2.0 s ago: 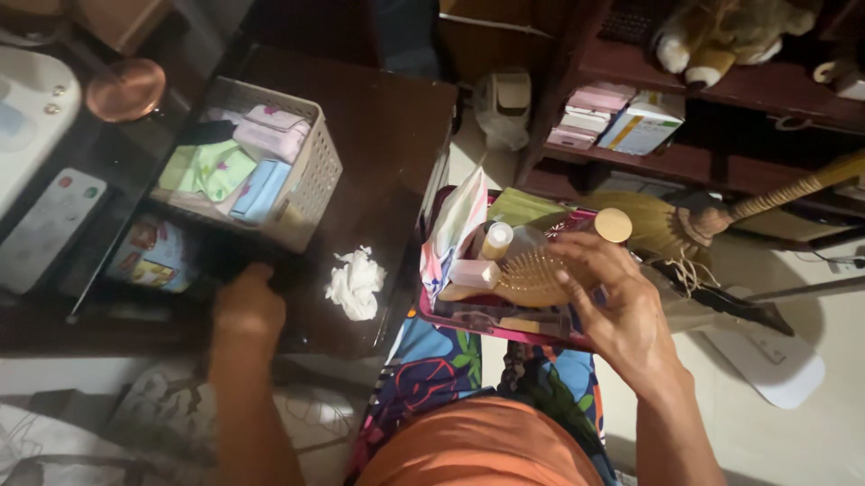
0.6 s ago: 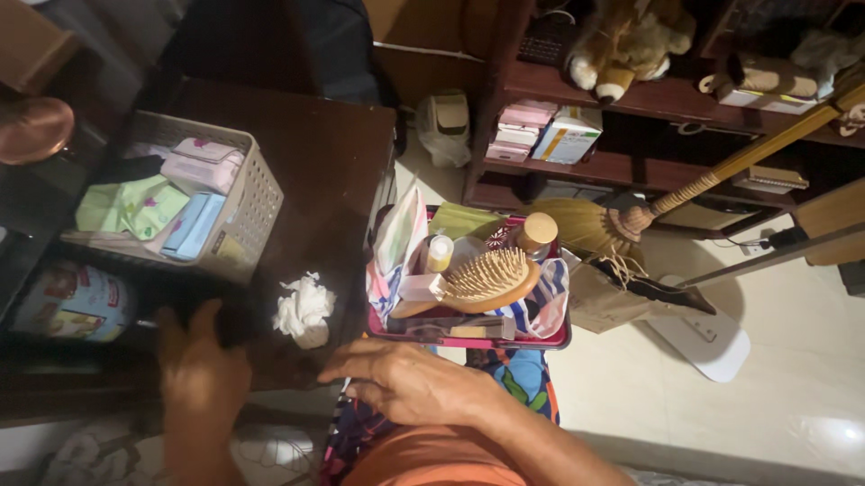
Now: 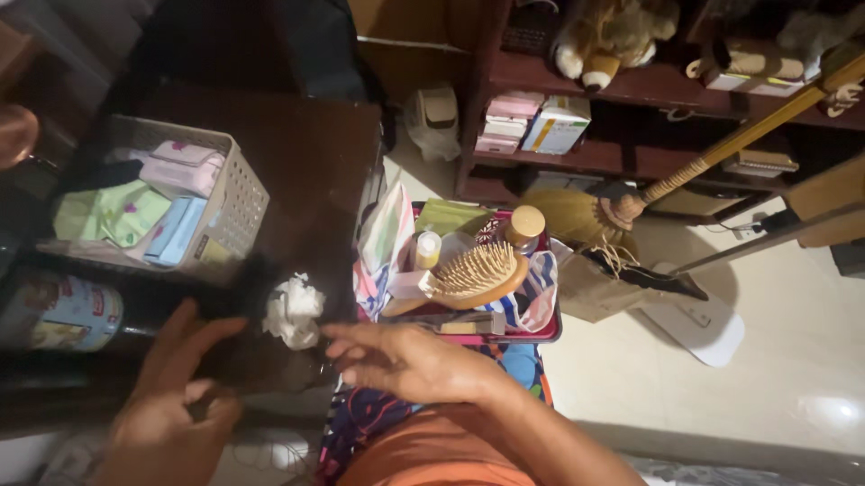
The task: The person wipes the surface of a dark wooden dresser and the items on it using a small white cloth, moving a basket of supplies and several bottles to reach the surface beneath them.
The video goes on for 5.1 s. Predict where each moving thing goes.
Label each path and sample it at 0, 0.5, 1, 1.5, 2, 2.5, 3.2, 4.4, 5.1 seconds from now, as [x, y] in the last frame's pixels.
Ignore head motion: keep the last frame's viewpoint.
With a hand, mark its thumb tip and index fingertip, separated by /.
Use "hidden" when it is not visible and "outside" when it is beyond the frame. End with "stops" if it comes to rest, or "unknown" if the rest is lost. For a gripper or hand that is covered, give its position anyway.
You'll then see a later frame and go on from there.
small white cloth: [293, 312] [293, 312] [293, 312] [293, 312] [293, 312] [293, 312] [293, 312] [312, 178] [297, 234]
black hairbrush: hidden [507, 233] [564, 192] [503, 211] [461, 245] [478, 238] stops
striped zip pouch: [383, 248] [383, 248] [383, 248] [383, 248] [395, 223] [432, 246] [418, 248] stops
left hand: [229, 401]/[237, 322] [435, 305]/[465, 247] [442, 263]/[449, 237] [410, 305]/[436, 281] [388, 269]/[406, 253] [437, 285]/[433, 244] [374, 270]/[374, 233] [344, 185]/[323, 164] [244, 306]/[232, 292]
right hand: [348, 382]/[326, 332] [543, 221]/[535, 163] [565, 199]/[606, 135] [495, 229]/[511, 159] [484, 269]/[468, 205] [556, 237]/[558, 202] [559, 292]/[569, 255] [365, 329]/[339, 297] [355, 330]/[345, 282]

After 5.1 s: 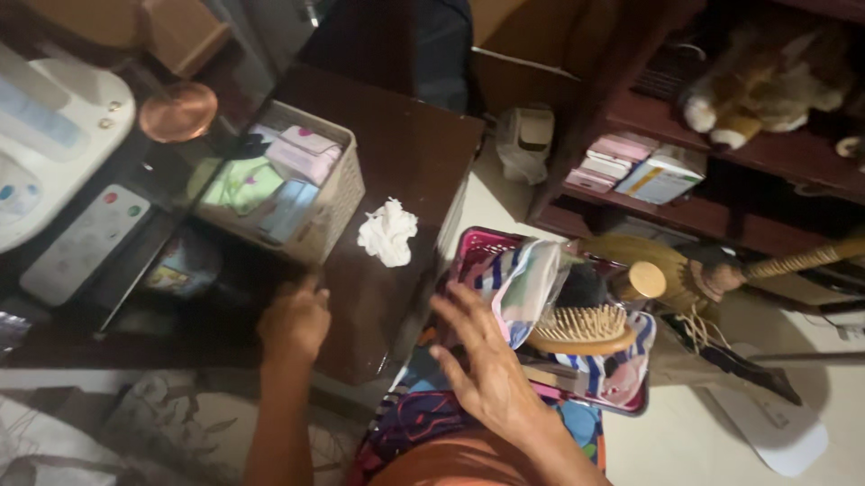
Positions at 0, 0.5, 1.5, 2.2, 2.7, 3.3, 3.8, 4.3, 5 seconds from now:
striped zip pouch: [518, 286] [518, 286] [548, 270] [512, 319] [510, 308] [518, 301] [512, 310] [511, 318] [494, 324]
small clear plastic bag: hidden hidden [488, 295] [487, 281] [496, 273] hidden hidden hidden hidden
left hand: [324, 291]/[315, 273] [302, 301]/[289, 282] [471, 289]/[496, 265] [479, 293]/[503, 265] [476, 265]/[507, 240] [495, 258]/[505, 243] [491, 275]/[493, 276] [496, 281]/[507, 261] [485, 263]/[494, 262]
right hand: [439, 353]/[440, 303] [509, 346]/[488, 303] [526, 311]/[526, 276] [534, 276]/[531, 273] [562, 285]/[552, 268] [595, 290]/[587, 271] [568, 297]/[562, 259] [550, 341]/[532, 317] [522, 376]/[505, 345]

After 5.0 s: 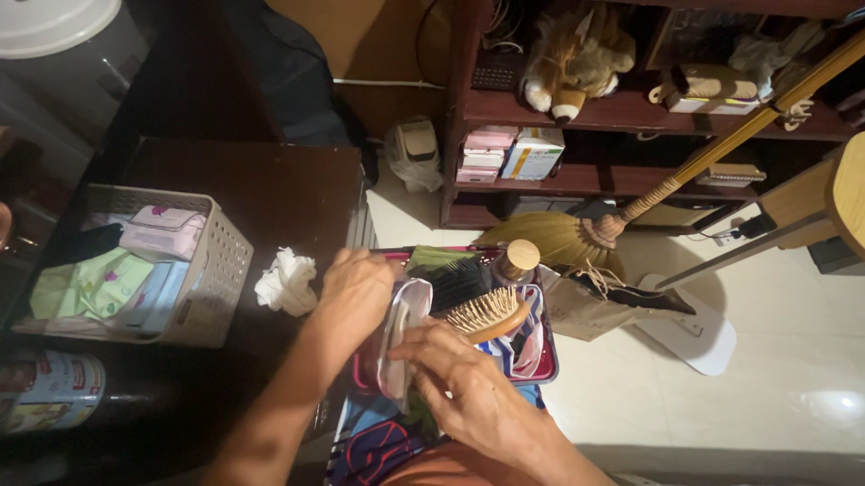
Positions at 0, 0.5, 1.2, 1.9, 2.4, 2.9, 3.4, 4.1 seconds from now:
small white cloth: [286, 282] [286, 282] [286, 282] [289, 235] [238, 371] [166, 377] [240, 379] [300, 197]
striped zip pouch: [399, 337] [400, 334] [417, 296] [427, 294] stops
left hand: [379, 283]/[389, 280] [390, 286]/[411, 268] [407, 335]/[424, 308] [322, 246]/[294, 222] [281, 371]/[246, 349] [201, 366]/[164, 359] [291, 369]/[244, 359] [334, 211]/[319, 185]
right hand: [420, 378]/[396, 355] [414, 367]/[389, 347] [453, 264]/[431, 246] [374, 405]/[334, 399] [368, 399]/[331, 391] [340, 411]/[307, 408] [356, 406]/[320, 404] [361, 359]/[339, 352]

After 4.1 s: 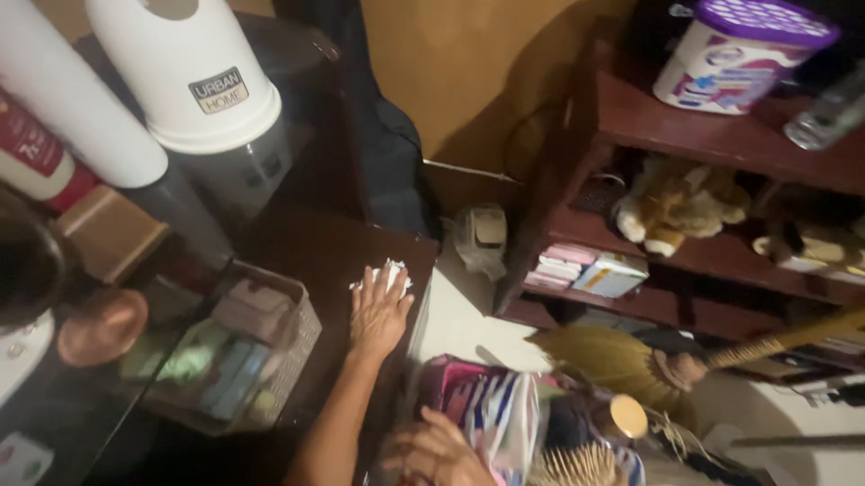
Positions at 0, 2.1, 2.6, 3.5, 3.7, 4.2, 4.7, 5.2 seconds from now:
small white cloth: [384, 279] [212, 269] [264, 281] [410, 273] [386, 335] [295, 446] [310, 399] [311, 451]
left hand: [412, 298]/[402, 269] [255, 248]/[222, 255] [311, 267]/[274, 268] [427, 305]/[422, 278] [395, 381]/[400, 345] [314, 468]/[313, 447] [321, 418]/[310, 390] outside/[327, 453]

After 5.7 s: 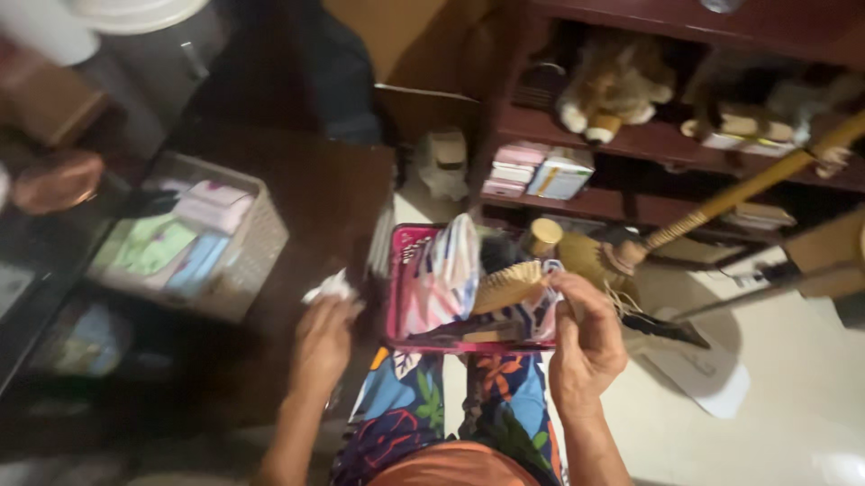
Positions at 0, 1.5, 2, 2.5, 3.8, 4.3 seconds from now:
small white cloth: [331, 289] [323, 319] stops
pink plastic basket: [476, 290] [393, 205] [374, 180] [300, 171] [254, 134] [254, 134]
left hand: [345, 322]/[343, 302] [323, 204]/[302, 176] [256, 249]/[243, 203] [265, 281]/[259, 235] [249, 230]/[247, 200] [257, 246]/[251, 220]
right hand: [558, 312]/[564, 290] [445, 247]/[447, 207] [422, 213]/[427, 177] [349, 195]/[366, 160] [294, 209]/[300, 194] [450, 290]/[441, 264]

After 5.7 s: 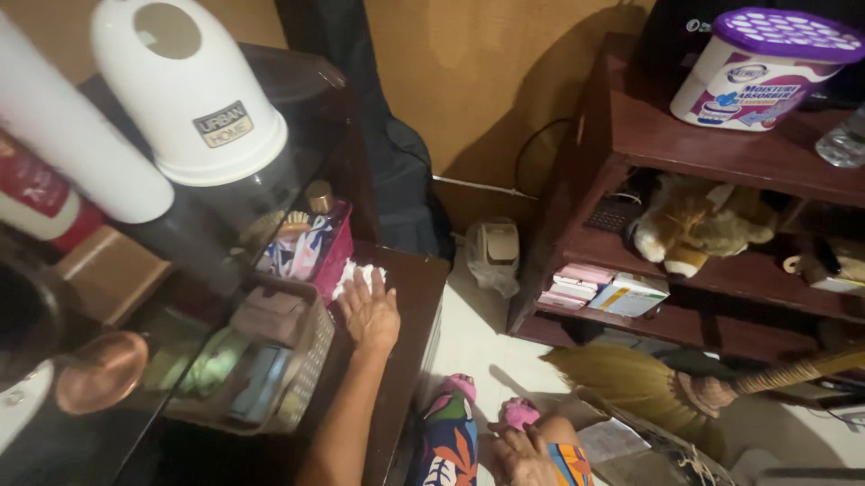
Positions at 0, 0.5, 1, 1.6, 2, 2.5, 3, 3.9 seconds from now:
small white cloth: [359, 281] [415, 265] [356, 399] [193, 445] outside [331, 485] [366, 446] [337, 417]
left hand: [393, 292]/[376, 269] [441, 286]/[432, 262] [392, 426]/[378, 392] [241, 432]/[206, 419] outside/[291, 468] outside [390, 484]/[390, 454] [341, 444]/[353, 422]
right hand: [499, 460]/[491, 441] [502, 462]/[497, 438] [414, 480]/[402, 470] outside outside/[397, 454] outside/[404, 462] outside/[410, 455] [108, 300]/[97, 221]

